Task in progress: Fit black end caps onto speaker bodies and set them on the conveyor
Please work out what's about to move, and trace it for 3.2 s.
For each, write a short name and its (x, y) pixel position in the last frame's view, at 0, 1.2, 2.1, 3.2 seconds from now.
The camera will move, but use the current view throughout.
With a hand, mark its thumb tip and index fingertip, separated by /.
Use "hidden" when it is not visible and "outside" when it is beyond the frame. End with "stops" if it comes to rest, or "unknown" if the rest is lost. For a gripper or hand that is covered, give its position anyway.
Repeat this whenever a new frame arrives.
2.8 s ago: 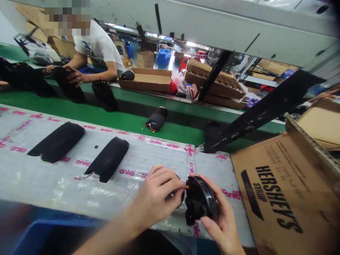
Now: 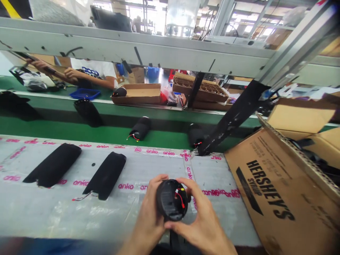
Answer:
left hand: (177, 215)/(169, 184) (154, 189)/(164, 180) (161, 188)/(174, 182) (162, 184)/(176, 185)
right hand: (164, 225)/(177, 182) (184, 200)/(181, 185) (183, 201)/(178, 190) (177, 220)/(181, 194)

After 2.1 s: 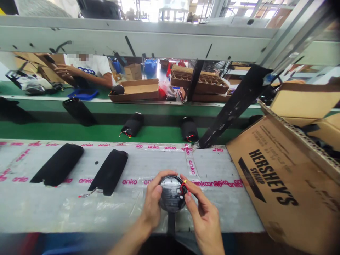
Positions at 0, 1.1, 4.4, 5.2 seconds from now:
black cylindrical speaker body: (171, 197) (170, 198) (140, 108) (140, 108)
black end cap with strap: (172, 193) (170, 193) (138, 97) (138, 97)
black cylindrical speaker body: (133, 125) (133, 125) (157, 168) (178, 196)
left hand: (163, 181)/(176, 175) (163, 177)/(178, 178) (141, 178)/(163, 156) (179, 206)/(174, 175)
right hand: (185, 192)/(181, 182) (181, 210)/(184, 186) (178, 195)/(184, 170) (169, 206)/(178, 179)

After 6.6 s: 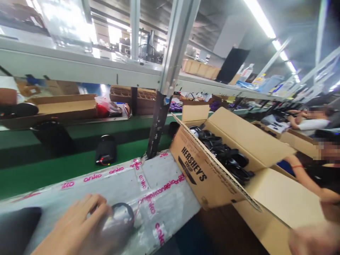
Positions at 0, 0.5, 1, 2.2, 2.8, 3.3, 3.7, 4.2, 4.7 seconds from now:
black cylindrical speaker body: (116, 225) (119, 227) (118, 229) (117, 229) (116, 231) (115, 232) (112, 236) (112, 235) (113, 241)
black end cap with strap: hidden hidden hidden (140, 215) (141, 214) (140, 224) (124, 237) (115, 228) (116, 234)
left hand: (115, 236)/(108, 218) (127, 222)/(125, 222) (134, 222)/(126, 224) (122, 221)/(128, 220) (123, 223)/(128, 222) (118, 224)/(123, 218) (117, 227)/(124, 224) (102, 227)/(118, 204) (92, 231)/(104, 224)

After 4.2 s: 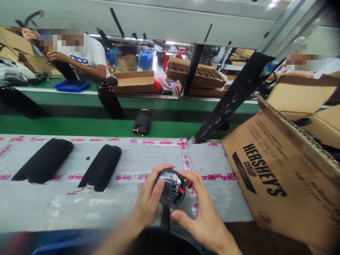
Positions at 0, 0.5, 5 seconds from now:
black cylindrical speaker body: (169, 191) (168, 196) (141, 108)
black end cap with strap: (171, 187) (172, 190) (139, 96)
black cylindrical speaker body: (142, 123) (142, 123) (171, 194)
left hand: (163, 181)/(172, 170) (155, 180)/(161, 179) (173, 211)/(159, 169)
right hand: (171, 207)/(179, 176) (183, 195)/(182, 185) unknown

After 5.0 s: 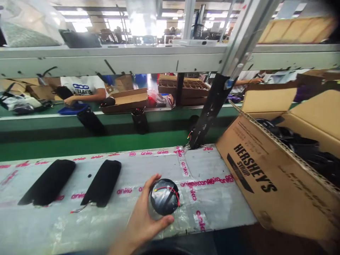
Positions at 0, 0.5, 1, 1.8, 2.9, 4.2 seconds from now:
left hand: (173, 217)/(157, 178) (164, 191)/(171, 177) (170, 186)/(177, 179) (157, 180)/(158, 193) (165, 183)/(170, 183) (171, 187)/(172, 178)

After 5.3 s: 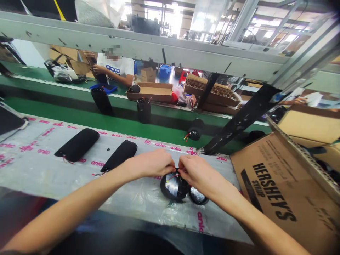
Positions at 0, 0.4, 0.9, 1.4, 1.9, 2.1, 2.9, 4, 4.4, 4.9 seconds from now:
black cylindrical speaker body: (174, 186) (175, 185) (176, 186) (176, 188) (179, 182) (179, 182) (184, 182) stops
black end cap with strap: (199, 194) (199, 194) (199, 194) (199, 194) (198, 192) (198, 194) (202, 196) (212, 180) (206, 185) (206, 181)
left hand: (171, 169)/(168, 177) (172, 167)/(167, 173) (175, 173)/(173, 172) (177, 171)/(179, 176) (169, 198)/(177, 166) (177, 206)/(180, 166) (191, 181)/(194, 182) (193, 176)/(196, 181) (189, 178)/(188, 184) (190, 180)/(193, 180)
right hand: (182, 168)/(182, 174) (183, 168)/(184, 175) (183, 170)/(180, 175) (185, 174)/(182, 180) (205, 208)/(197, 177) (202, 206)/(196, 184) (217, 198)/(193, 182) (220, 195)/(203, 167) (209, 202)/(201, 172) (208, 197)/(202, 168)

